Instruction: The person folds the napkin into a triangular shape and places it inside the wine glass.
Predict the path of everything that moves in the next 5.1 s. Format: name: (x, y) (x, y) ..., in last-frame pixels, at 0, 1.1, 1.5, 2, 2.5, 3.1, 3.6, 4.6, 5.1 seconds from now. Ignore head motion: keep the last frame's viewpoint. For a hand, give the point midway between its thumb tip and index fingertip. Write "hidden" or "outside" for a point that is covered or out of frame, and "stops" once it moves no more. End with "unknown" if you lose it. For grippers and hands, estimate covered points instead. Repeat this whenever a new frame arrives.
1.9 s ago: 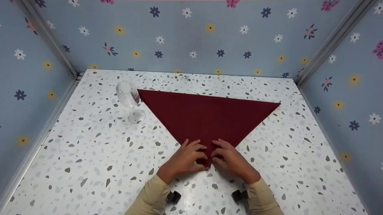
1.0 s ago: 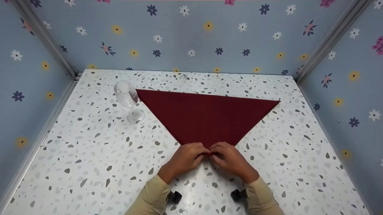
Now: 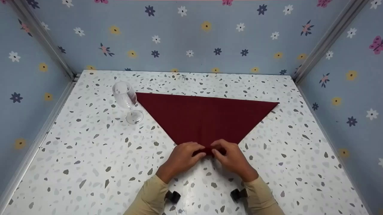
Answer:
left hand: (201, 148) (198, 146) (198, 143) (195, 143) (193, 144) (191, 143) (191, 143) (187, 144) (185, 148)
right hand: (208, 146) (212, 146) (214, 144) (215, 142) (213, 140) (213, 139) (216, 141) (221, 143) (220, 145)

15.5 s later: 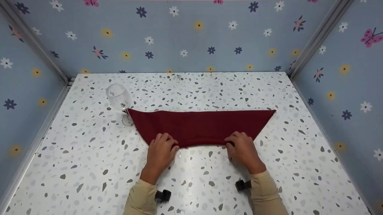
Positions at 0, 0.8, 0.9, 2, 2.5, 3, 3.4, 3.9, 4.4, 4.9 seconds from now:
dark red cloth napkin: (200, 128) (200, 130) (200, 130) (200, 129) (201, 130) (201, 131) (204, 133) stops
right hand: (221, 139) (226, 139) (225, 139) (223, 138) (225, 137) (227, 138) (231, 142) (233, 141) stops

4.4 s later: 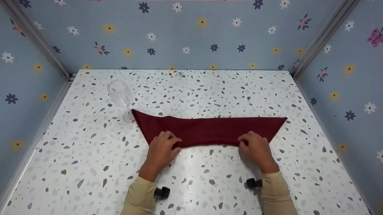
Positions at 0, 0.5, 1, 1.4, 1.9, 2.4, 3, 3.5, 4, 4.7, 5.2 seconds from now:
left hand: (176, 141) (174, 137) (173, 139) (174, 140) (170, 137) (168, 136) (167, 136) (167, 136) (165, 134) stops
right hand: (235, 138) (235, 138) (240, 135) (239, 137) (240, 137) (241, 136) (243, 136) (241, 136) (243, 135) (245, 135) (239, 136)

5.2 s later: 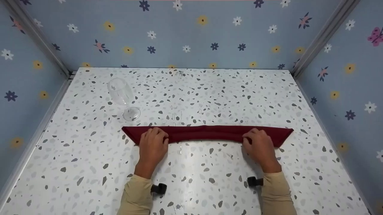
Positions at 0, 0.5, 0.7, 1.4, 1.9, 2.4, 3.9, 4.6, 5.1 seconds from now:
dark red cloth napkin: (208, 133) (207, 133) (207, 133) (207, 133) (206, 133) (206, 136) (206, 136) (204, 141) (204, 142)
left hand: (163, 135) (175, 136) (178, 136) (183, 135) (183, 131) (182, 133) (185, 133) (196, 138) (197, 138)
right hand: (239, 135) (231, 135) (228, 135) (219, 133) (222, 131) (222, 132) (222, 135) (217, 140) (217, 142)

